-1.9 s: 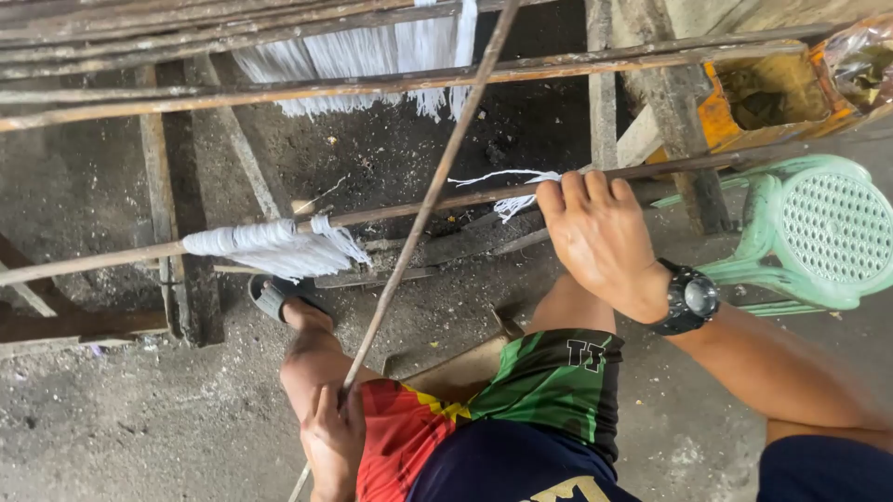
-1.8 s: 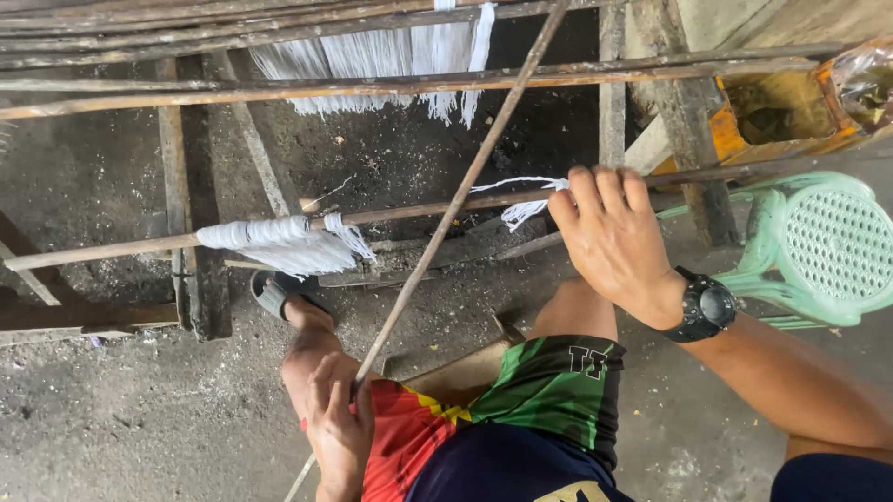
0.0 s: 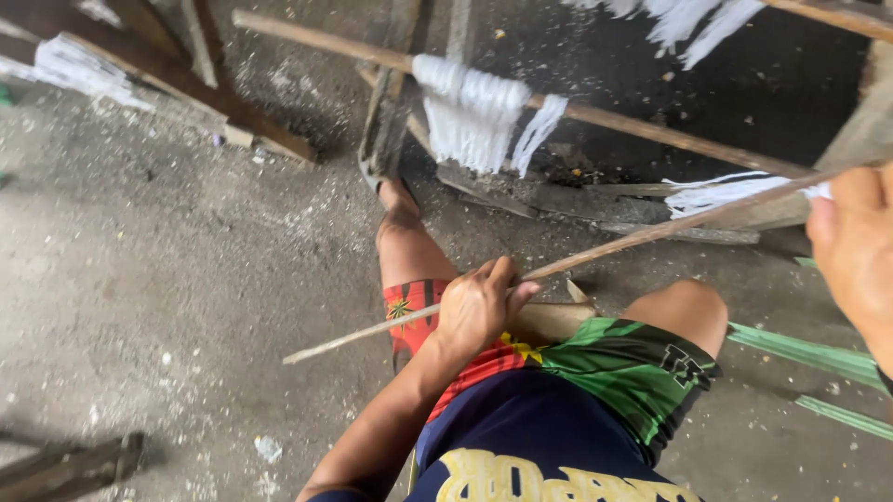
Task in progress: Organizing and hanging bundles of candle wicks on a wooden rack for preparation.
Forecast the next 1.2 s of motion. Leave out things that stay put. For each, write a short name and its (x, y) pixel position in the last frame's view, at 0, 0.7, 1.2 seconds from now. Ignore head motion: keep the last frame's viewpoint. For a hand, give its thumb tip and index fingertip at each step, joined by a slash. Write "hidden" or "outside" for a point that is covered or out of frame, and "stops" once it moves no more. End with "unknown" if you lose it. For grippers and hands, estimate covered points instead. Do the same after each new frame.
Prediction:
long thin wooden stick: (621, 245) (689, 174) (656, 183)
white wick bundle: hidden (799, 197) (815, 223)
left hand: (536, 287)/(509, 281) (508, 287)/(499, 293) (520, 288)/(501, 279)

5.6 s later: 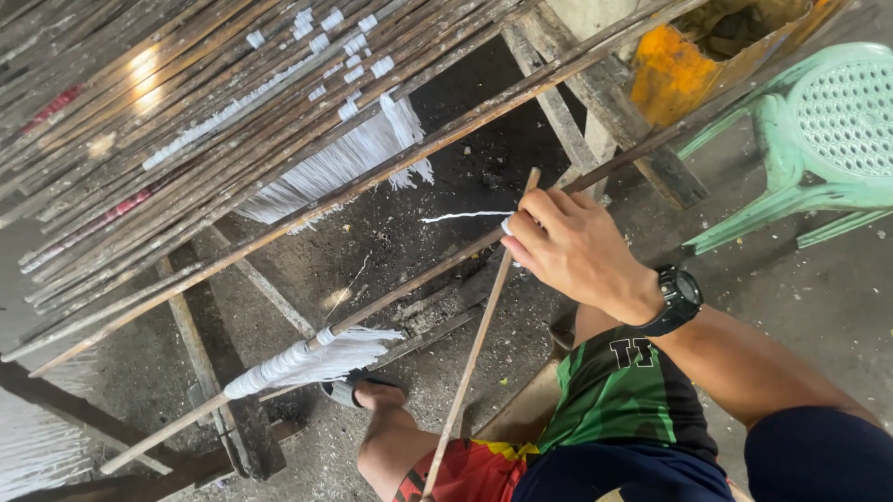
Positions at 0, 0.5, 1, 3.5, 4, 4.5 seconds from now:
long thin wooden stick: hidden (486, 386) (520, 368) hidden (474, 372) (382, 374)
white wick bundle: (508, 224) (507, 259) (492, 274) hidden hidden hidden
right hand: (505, 237)/(525, 238) (524, 250)/(534, 226) (620, 195)/(513, 196) unknown

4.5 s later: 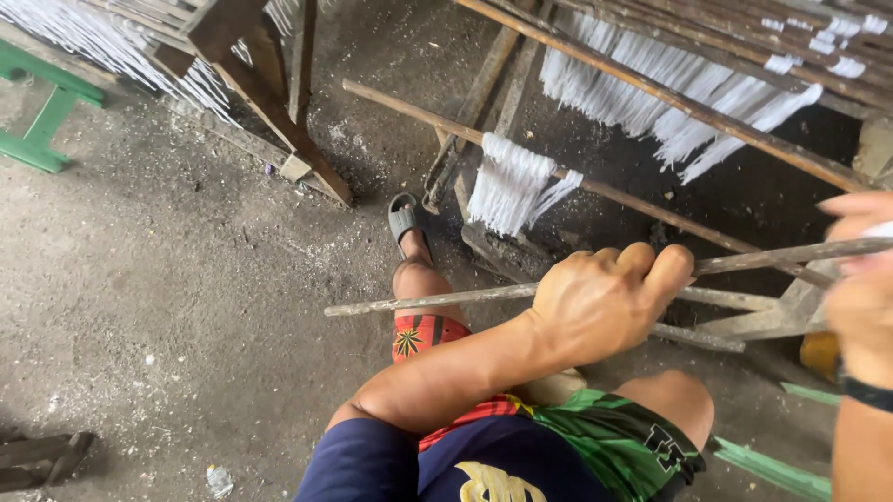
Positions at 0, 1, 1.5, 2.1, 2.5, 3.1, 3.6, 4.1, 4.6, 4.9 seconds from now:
long thin wooden stick: (739, 262) (622, 193) (693, 96) (753, 38) outside (739, 92) (745, 79) (765, 78) stops
white wick bundle: hidden (641, 217) (755, 105) (755, 90) outside (740, 155) (756, 129) stops
left hand: (657, 278)/(662, 267) (580, 247)/(573, 234) (649, 126)/(644, 109) (692, 27)/(690, 5) outside (658, 56)/(666, 40) (668, 58)/(649, 47) (700, 84)/(685, 62) (540, 121)/(517, 137) (533, 131)/(511, 147)

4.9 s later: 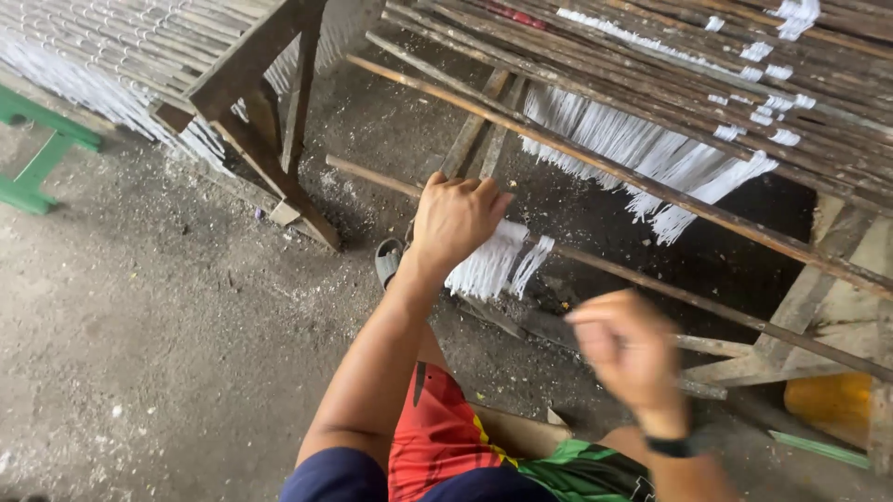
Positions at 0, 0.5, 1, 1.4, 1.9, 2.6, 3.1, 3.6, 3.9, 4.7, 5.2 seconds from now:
small white wick bundle: (532, 265) (541, 281) (652, 346) (643, 341) (644, 337) (635, 323) (628, 331) stops
left hand: (510, 193)/(491, 207) (509, 200)/(491, 204) (524, 195)/(509, 194) (649, 341)/(647, 334) (671, 330)/(667, 328) (657, 311)/(646, 312) (638, 343)/(625, 341) (633, 350)/(625, 352) (643, 343)/(634, 349) (620, 336)/(614, 335) (620, 336)/(612, 331)
right hand: (601, 312)/(588, 309) (563, 267)/(557, 260) (674, 344)/(669, 331) (685, 367)/(678, 349) (688, 343)/(674, 333) (716, 325)/(698, 330) (711, 323)/(694, 324) (689, 318)/(672, 303) (634, 309)/(631, 300) (649, 317)/(647, 309) (642, 317)/(638, 311)

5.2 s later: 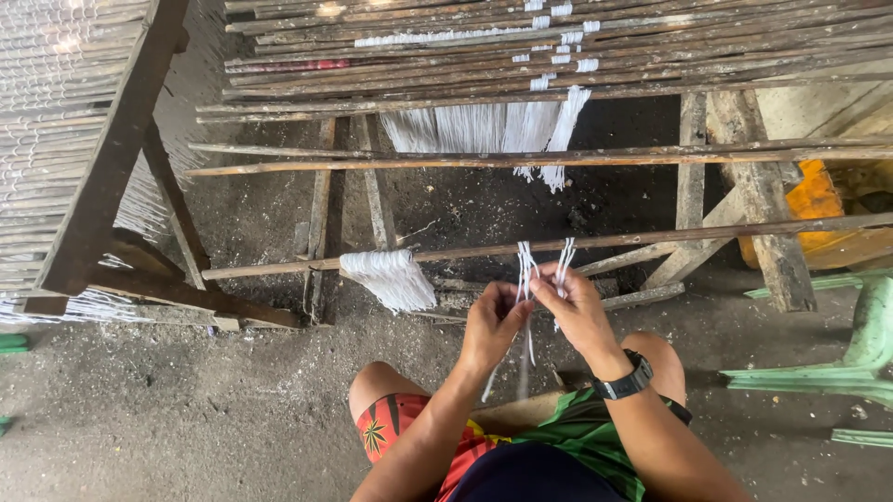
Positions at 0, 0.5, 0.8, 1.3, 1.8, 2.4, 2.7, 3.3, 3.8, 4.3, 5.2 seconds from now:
left hand: (529, 305)/(522, 303) (516, 302)/(518, 304) (514, 303)/(512, 303) (515, 289)/(514, 287) (517, 301)/(512, 297) (520, 300)/(520, 304) (520, 301)/(522, 304) (513, 330)/(507, 334) (479, 318)/(481, 310) (525, 289)/(519, 287) (527, 298)/(528, 293)
right hand: (532, 283)/(528, 278) (540, 282)/(534, 280) (540, 284)/(541, 285) (528, 276)/(528, 262) (515, 284)/(520, 285) (523, 285)/(528, 288) (519, 286)/(524, 290) (520, 285)/(512, 281) (542, 282)/(535, 278) (535, 303)/(531, 294) (526, 280)/(531, 263)

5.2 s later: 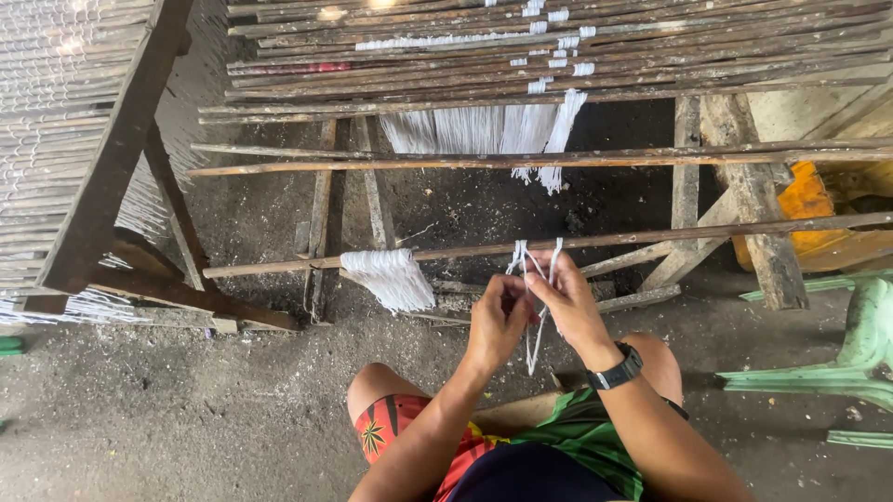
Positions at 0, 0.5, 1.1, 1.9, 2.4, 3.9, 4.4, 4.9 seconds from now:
small white wick bundle: (540, 290) (538, 282) (593, 288) (608, 286) (667, 275) stops
thin bunch of white wicks: hidden hidden (488, 281) (490, 286) (492, 288) (476, 295) (496, 272) hidden
thick white wick bundle: (407, 279) (407, 279) hidden hidden hidden (419, 270) (476, 300) (487, 295)
left hand: (527, 298)/(529, 292) (521, 270)/(518, 262) (481, 310)/(492, 319) (483, 319)/(495, 325) (484, 329)/(495, 333) (425, 293)/(420, 275) (451, 290)/(449, 264) (458, 295)/(452, 260)
right hand: (526, 279)/(531, 263) (526, 270)/(524, 263) (595, 276)/(590, 268) (618, 271)/(606, 276) (594, 321)/(603, 317) (474, 257)/(469, 262) (462, 272)/(475, 278) (490, 284)/(488, 267)

